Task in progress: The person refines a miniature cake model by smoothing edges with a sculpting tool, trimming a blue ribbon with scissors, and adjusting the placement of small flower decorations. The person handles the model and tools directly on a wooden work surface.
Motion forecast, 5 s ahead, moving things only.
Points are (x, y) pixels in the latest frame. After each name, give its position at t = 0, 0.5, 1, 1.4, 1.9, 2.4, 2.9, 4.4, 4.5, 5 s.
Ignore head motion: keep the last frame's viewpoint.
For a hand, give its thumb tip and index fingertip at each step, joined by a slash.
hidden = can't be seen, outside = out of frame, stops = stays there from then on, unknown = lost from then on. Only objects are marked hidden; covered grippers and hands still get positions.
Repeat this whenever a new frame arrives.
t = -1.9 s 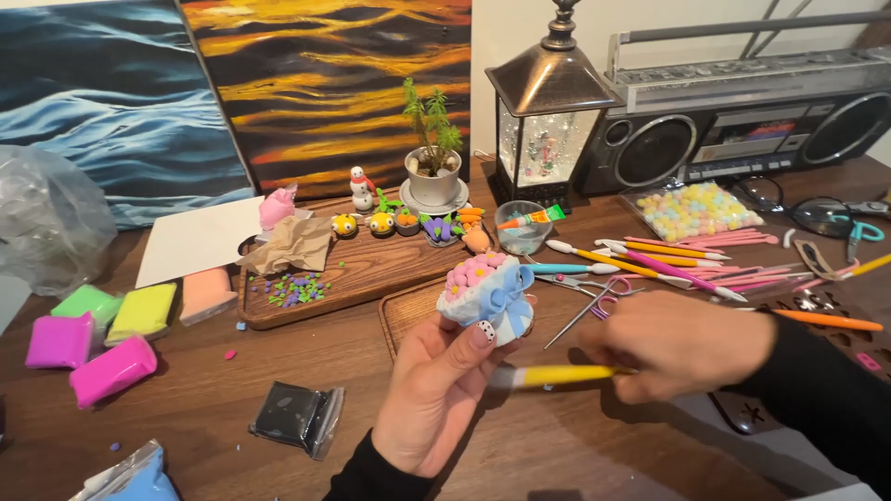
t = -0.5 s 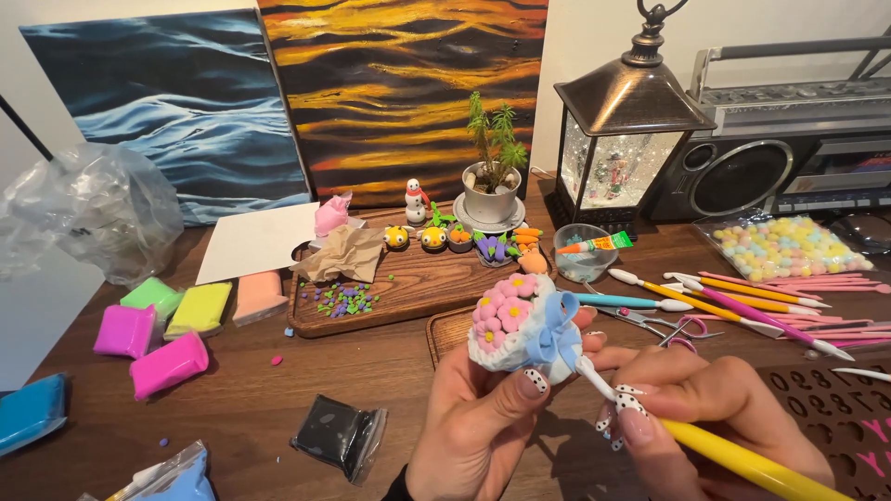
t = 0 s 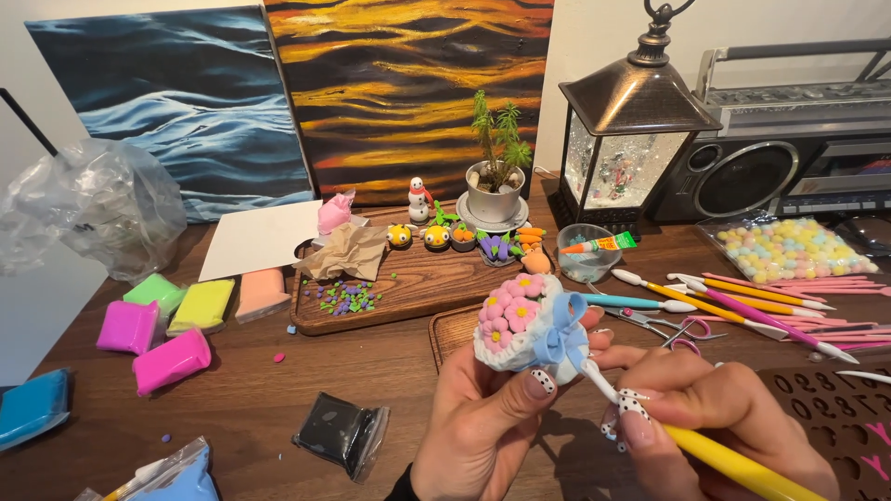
yellow sculpting tool with white tips: (745, 468) (739, 466) (741, 464) (751, 460) (758, 442) (759, 444) (756, 443) (763, 441) (763, 445) (768, 449)
left hand: (553, 378)/(582, 318) (554, 378)/(575, 319) (559, 379)/(575, 317) (549, 375)/(575, 319) (541, 370)/(567, 318) (540, 372)/(567, 315) (544, 374)/(569, 318) (536, 366)/(564, 324) (533, 368)/(564, 318) (529, 369)/(556, 304)
right hand: (635, 408)/(647, 405) (637, 401)/(645, 407) (635, 399)/(643, 413) (648, 429)/(661, 422) (651, 408)/(663, 403) (649, 409)/(662, 407) (650, 404)/(664, 411) (635, 403)/(646, 407) (634, 409)/(651, 412) (677, 391)/(666, 363)

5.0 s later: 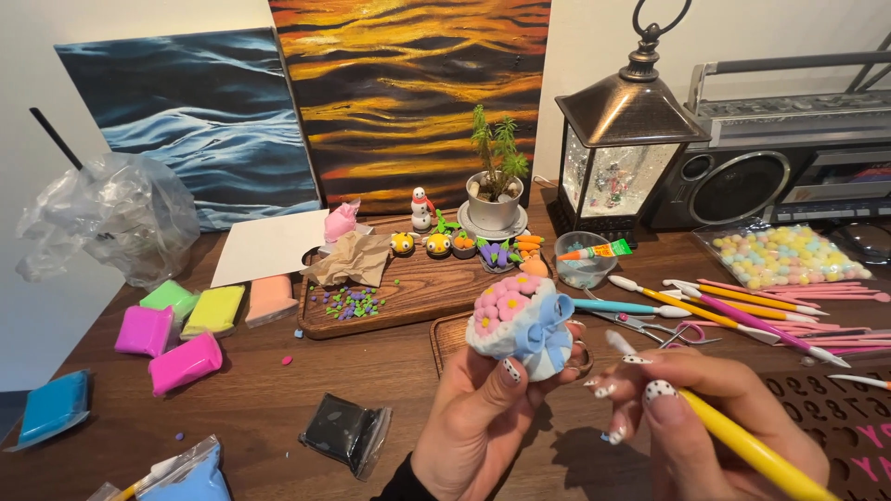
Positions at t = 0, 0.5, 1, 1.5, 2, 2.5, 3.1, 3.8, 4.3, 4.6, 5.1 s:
miniature clay cake with pink flowers and blue bow: (521, 326) (528, 329) (532, 331) (532, 332) (531, 331) (531, 332) (530, 331) (538, 327) (555, 342) (566, 349) (573, 357)
yellow sculpting tool with white tips: (745, 445) (710, 468) (692, 476) (694, 482) (683, 491) (678, 497) hidden outside hidden hidden hidden
left hand: (521, 370)/(549, 309) (532, 367)/(557, 335) (535, 373)/(557, 316) (536, 376)/(559, 323) (535, 374)/(557, 319) (536, 376)/(560, 315) (530, 372)/(553, 318) (530, 363)/(559, 320) (546, 376)/(566, 342) (553, 384)/(578, 346) (558, 389)/(587, 349)
right hand: (662, 391)/(652, 365) (602, 371)/(614, 361) (583, 382)/(603, 365) (583, 383)/(605, 367) (584, 383)/(606, 366) (590, 380)/(607, 366) (584, 383)/(600, 366) (642, 395)/(655, 353) (561, 405)/(563, 313) (569, 419)/(567, 314) (577, 441)/(567, 316)

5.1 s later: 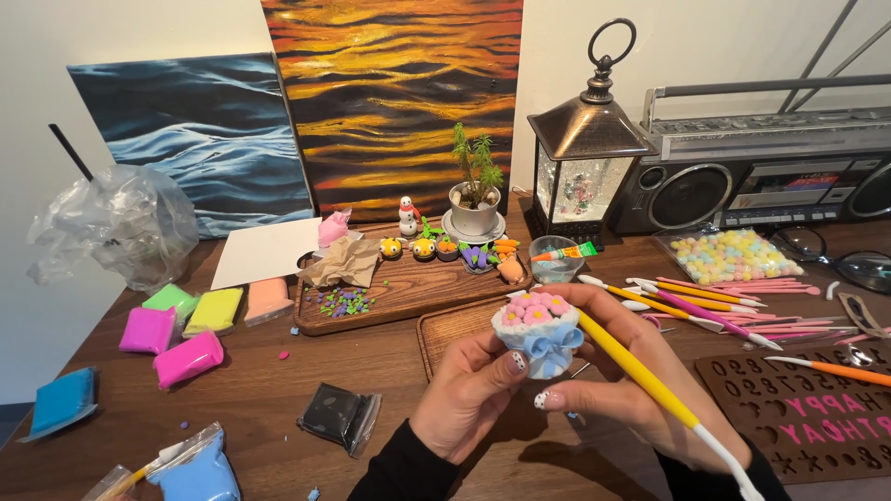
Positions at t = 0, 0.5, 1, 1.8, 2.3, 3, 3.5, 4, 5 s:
miniature clay cake with pink flowers and blue bow: (537, 333) (541, 332) (510, 310) (499, 303) (487, 293) (490, 305) (495, 305) (496, 307) (503, 315)
yellow sculpting tool with white tips: (635, 367) (671, 368) (721, 399) (580, 340) stops
thin metal needle tool: hidden hidden (610, 344) (661, 316) (715, 288) (588, 404) (578, 402) (584, 397) (614, 404)
left hand: (524, 359)/(551, 328) (529, 360)/(550, 336) (500, 341)/(521, 321) (490, 334)/(511, 315) (483, 324)/(514, 295) (486, 340)/(526, 305) (491, 340)/(527, 297) (493, 342)/(529, 298) (489, 348)/(538, 325)
right hand: (539, 400)/(532, 299) (545, 385)/(535, 306) (690, 339)/(666, 323) (608, 344)/(598, 324) (722, 297)/(704, 252) (571, 405)/(583, 395) (568, 415)/(582, 404) (576, 409)/(589, 403) (594, 411)/(597, 391)

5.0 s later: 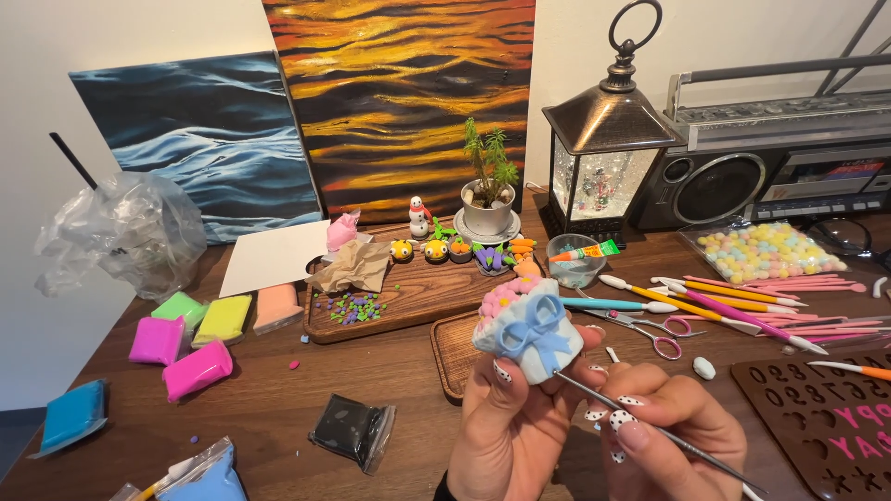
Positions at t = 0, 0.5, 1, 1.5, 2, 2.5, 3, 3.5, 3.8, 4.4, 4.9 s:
miniature clay cake with pink flowers and blue bow: (526, 328) (528, 330) (529, 330) (527, 330) (519, 327) (518, 327) (501, 317) (534, 314) (551, 323) (554, 333) (559, 340)
thin metal needle tool: (654, 427) (654, 419) (658, 417) (656, 428) (622, 430) (614, 432) (755, 416) (652, 335) hidden hidden hidden
left hand: (513, 367)/(566, 339) (514, 369)/(565, 334) (517, 372)/(562, 328) (524, 376)/(564, 323) (520, 375)/(552, 309) (519, 375)/(556, 311) (498, 356)/(533, 314) (490, 327)/(542, 308) (509, 326)/(567, 332) (507, 331)/(564, 335) (515, 334)/(576, 341)
right hand: (632, 438)/(635, 415) (630, 426)/(633, 409) (636, 420)/(635, 408) (640, 443)/(657, 425) (610, 442)/(629, 435) (604, 444)/(627, 442) (709, 381)/(713, 366) (667, 363)/(713, 376) (571, 431)/(583, 287) (547, 395)/(531, 321) (570, 425)/(544, 334)

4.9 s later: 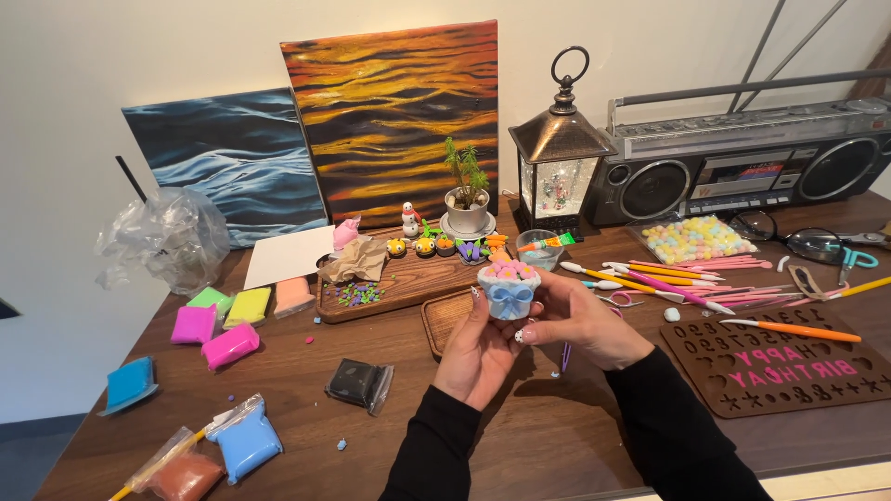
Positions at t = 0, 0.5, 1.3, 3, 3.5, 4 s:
miniature clay cake with pink flowers and blue bow: (508, 289) (485, 278) (461, 277) (446, 274) (448, 286) (475, 311)
teal-handled scissors: (852, 255) (852, 255) hidden hidden hidden (731, 333)
left hand: (479, 290)/(524, 294) (463, 292)/(506, 281) (450, 301)/(470, 275) (428, 295)/(465, 276) (429, 308)/(463, 284) (440, 341)/(496, 301)
right hand: (512, 341)/(497, 285) (644, 286)/(640, 276) (761, 230)/(764, 227) unknown

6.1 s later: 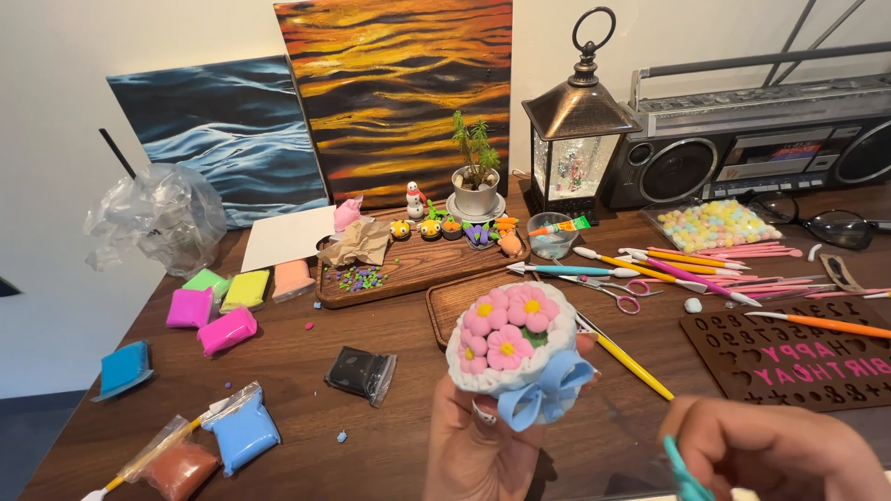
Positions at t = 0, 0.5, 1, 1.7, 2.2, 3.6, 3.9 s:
miniature clay cake with pink flowers and blue bow: (518, 354) (531, 356) (533, 354) (537, 355) (548, 356) (488, 343) (501, 348)
teal-handled scissors: (685, 476) (662, 468) (642, 461) (645, 460) hidden (644, 329) (642, 329)
left hand: (485, 418)/(522, 308) (496, 414)/(524, 311) (504, 410)/(531, 309) (506, 413)/(536, 312) (499, 395)/(569, 338) (465, 369)/(507, 342) (478, 374)/(519, 346)

